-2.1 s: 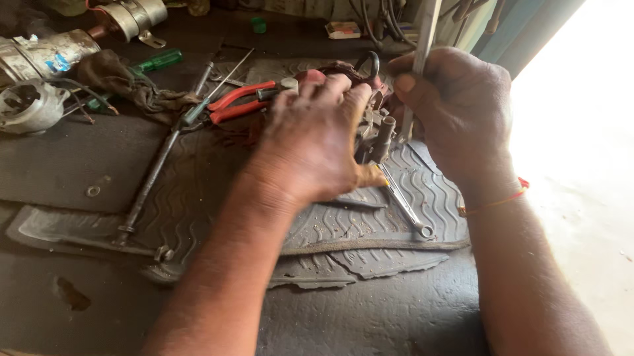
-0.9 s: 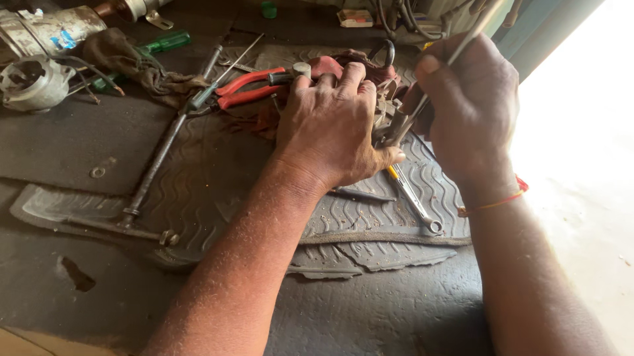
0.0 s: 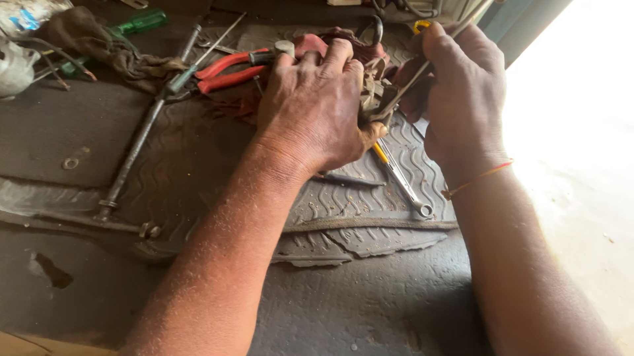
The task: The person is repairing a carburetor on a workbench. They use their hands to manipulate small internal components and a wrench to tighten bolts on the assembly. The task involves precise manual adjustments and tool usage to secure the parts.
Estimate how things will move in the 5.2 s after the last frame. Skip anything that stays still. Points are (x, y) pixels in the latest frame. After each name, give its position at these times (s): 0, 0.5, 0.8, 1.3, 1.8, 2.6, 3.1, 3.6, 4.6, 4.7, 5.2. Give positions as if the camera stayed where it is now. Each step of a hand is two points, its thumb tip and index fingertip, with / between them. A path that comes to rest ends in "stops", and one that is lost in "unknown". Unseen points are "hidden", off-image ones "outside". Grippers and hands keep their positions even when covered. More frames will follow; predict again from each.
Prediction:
metal carburetor assembly: (365, 97) (367, 95) (369, 94) (369, 95) hidden hidden hidden hidden (336, 115) stops
long silver ring wrench: (428, 63) (374, 63) (417, 67) (422, 68) (368, 54) (362, 66) (372, 59) (403, 49) (381, 85) (383, 88) (277, 202)
left hand: (380, 139)/(354, 58) (363, 128)/(360, 74) (378, 132)/(355, 64) (385, 136)/(350, 64) (363, 113)/(360, 79) (366, 121)/(364, 67) (366, 122)/(366, 80) (386, 133)/(356, 74) (260, 186)/(236, 98) (191, 272)/(169, 208) (263, 300)/(284, 262)
right hand: (437, 27)/(420, 34) (349, 71)/(367, 81) (422, 22)/(405, 41) (431, 25)/(410, 36) (341, 71)/(380, 93) (338, 78)/(374, 97) (348, 65)/(377, 101) (380, 39)/(382, 74) (360, 87)/(384, 104) (362, 93)/(387, 116) (283, 211)/(298, 194)

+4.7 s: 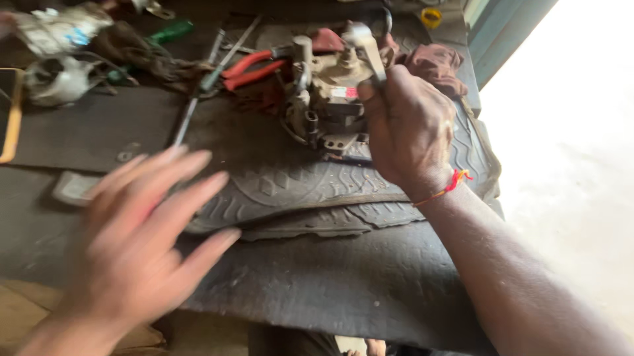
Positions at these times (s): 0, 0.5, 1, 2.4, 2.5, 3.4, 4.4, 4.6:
metal carburetor assembly: (334, 96) (334, 96) (334, 96) (334, 96) (334, 96) (334, 96) (322, 93) (321, 94)
long silver ring wrench: (379, 74) (289, 182) (291, 195) (282, 139) (288, 137) (456, 22) (425, 43) (402, 51)
left hand: (228, 237)/(210, 182) (287, 266)/(303, 233) (356, 251)/(370, 230) (383, 260)/(401, 253) (376, 268)/(395, 262) (372, 120)/(342, 54) (383, 127)/(358, 79) (383, 121)/(360, 76)
right hand: (363, 80)/(385, 98) (302, 182)/(313, 166) (327, 184)/(320, 152) (295, 142)/(297, 129) (294, 142)/(302, 131) (432, 25)/(416, 35) (410, 42)/(397, 76) (383, 55)/(386, 76)

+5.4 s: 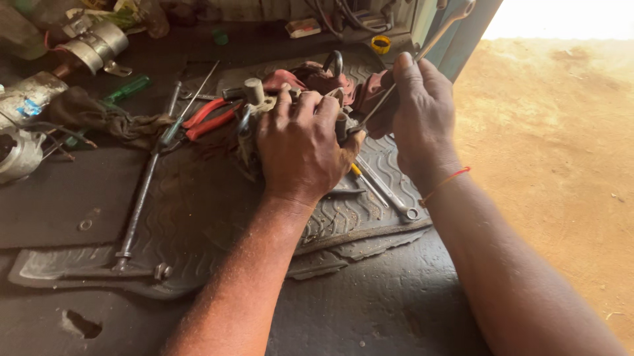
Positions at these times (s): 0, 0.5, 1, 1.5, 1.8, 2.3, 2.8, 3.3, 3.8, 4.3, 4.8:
metal carburetor assembly: (297, 121) (294, 121) (295, 120) (303, 110) (304, 108) (296, 124) (296, 122) (296, 121) (289, 126) (292, 124) (291, 121)
long silver ring wrench: (408, 69) (413, 77) (407, 75) (402, 113) (399, 134) (395, 168) stops
silver combination wrench: (382, 186) (382, 186) (382, 186) (382, 186) (382, 169) (408, 91) (388, 100) (373, 103) (381, 105) (386, 107) (389, 107)
yellow-handled screwdriver: (363, 178) (363, 178) (363, 178) (363, 178) (364, 148) (372, 125) stops
left hand: (362, 134)/(331, 100) (357, 139)/(332, 106) (368, 124)/(336, 111) (324, 81)/(304, 94) (330, 85)/(309, 97) (355, 140)/(333, 118) (345, 173)/(340, 86) (349, 173)/(346, 86) (357, 173)/(337, 85) (356, 170)/(337, 114) (354, 167)/(337, 113)
right hand: (407, 55)/(386, 72) (407, 65)/(389, 84) (405, 66)/(402, 59) (347, 176)/(373, 159) (359, 147)/(380, 146) (399, 93)/(395, 107) (384, 81)/(372, 92) (360, 93)/(358, 104) (375, 88)/(366, 95) (387, 83)/(372, 86) (395, 78)/(378, 87)

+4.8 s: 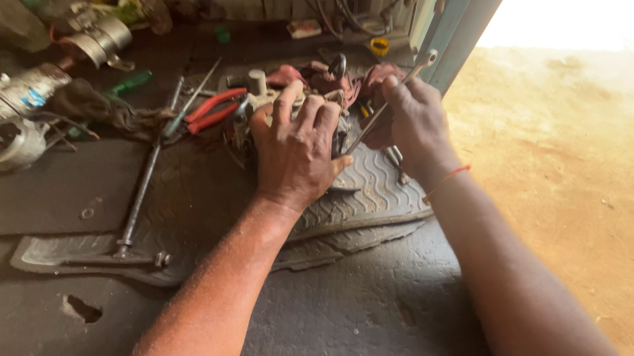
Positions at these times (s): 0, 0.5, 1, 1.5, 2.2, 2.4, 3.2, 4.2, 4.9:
metal carburetor assembly: (292, 117) (306, 123) (297, 120) (296, 122) (300, 120) (299, 118) (300, 116) (304, 118) (304, 119)
silver combination wrench: (386, 105) (386, 109) (350, 120) (350, 123) (355, 119) (360, 115) (374, 106) (369, 115) (376, 97)
left hand: (352, 163)/(337, 109) (324, 173)/(332, 94) (325, 172)/(336, 87) (330, 166)/(336, 84) (339, 165)/(332, 83) (340, 166)/(328, 85) (340, 162)/(328, 99) (335, 180)/(332, 91) (339, 156)/(329, 109)
right hand: (393, 76)/(377, 86) (393, 79)/(377, 89) (349, 108)/(351, 117) (351, 104)/(352, 116) (354, 98)/(354, 111) (359, 100)/(361, 104) (367, 105)/(353, 102) (361, 97)/(363, 96) (378, 74)/(373, 87)

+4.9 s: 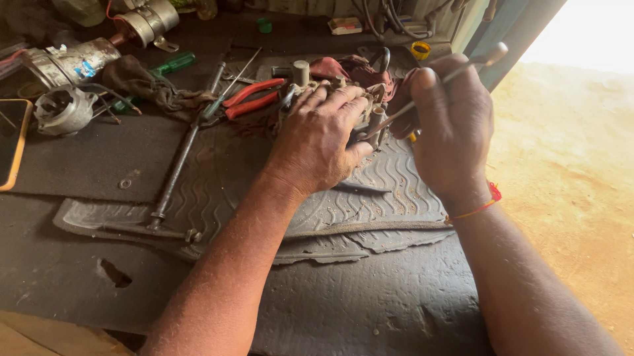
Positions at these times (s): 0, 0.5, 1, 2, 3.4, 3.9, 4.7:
metal carburetor assembly: (337, 111) (334, 110) (333, 110) (332, 110) (333, 106) (314, 104) (326, 105)
silver combination wrench: (428, 91) (427, 79) (427, 87) (401, 96) (415, 69) (355, 92) (384, 74)
left hand: (368, 152)/(363, 103) (364, 141)/(360, 105) (363, 139)/(362, 106) (364, 140)/(358, 101) (366, 150)/(363, 104) (374, 148)/(356, 110) (362, 141)/(359, 114)
right hand: (426, 70)/(416, 83) (414, 76)/(402, 83) (413, 86)/(386, 94) (377, 96)/(378, 102) (397, 67)/(393, 69) (342, 108)/(346, 101) (363, 90)/(385, 67)

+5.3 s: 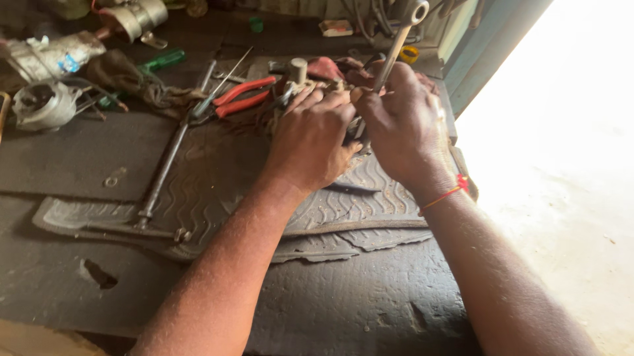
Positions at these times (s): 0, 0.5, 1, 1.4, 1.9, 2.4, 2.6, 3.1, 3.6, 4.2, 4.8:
metal carburetor assembly: (322, 104) (322, 103) (327, 105) (321, 103) (329, 103) (334, 104) (334, 101) (340, 105) (338, 108) (331, 108) (285, 88)
silver combination wrench: (384, 74) (374, 54) (417, 56) (367, 81) (382, 69) (383, 61) (389, 57) (392, 68) (448, 67) (433, 76) (428, 71)
left hand: (361, 147)/(351, 107) (358, 143)/(350, 121) (368, 153)/(352, 94) (364, 154)/(355, 91) (380, 155)/(356, 72) (373, 147)/(345, 63) (369, 149)/(343, 66) (378, 125)/(350, 61) (366, 108)/(330, 59) (362, 99)/(343, 101) (250, 48)/(257, 63)
right hand: (365, 88)/(374, 80) (364, 74)/(366, 71) (402, 64)/(406, 77) (366, 82)/(379, 89) (374, 82)/(382, 98) (371, 82)/(379, 102) (375, 81)/(383, 98) (369, 97)/(387, 100) (427, 68)/(418, 63) (411, 79)/(406, 75) (405, 77)/(400, 74)

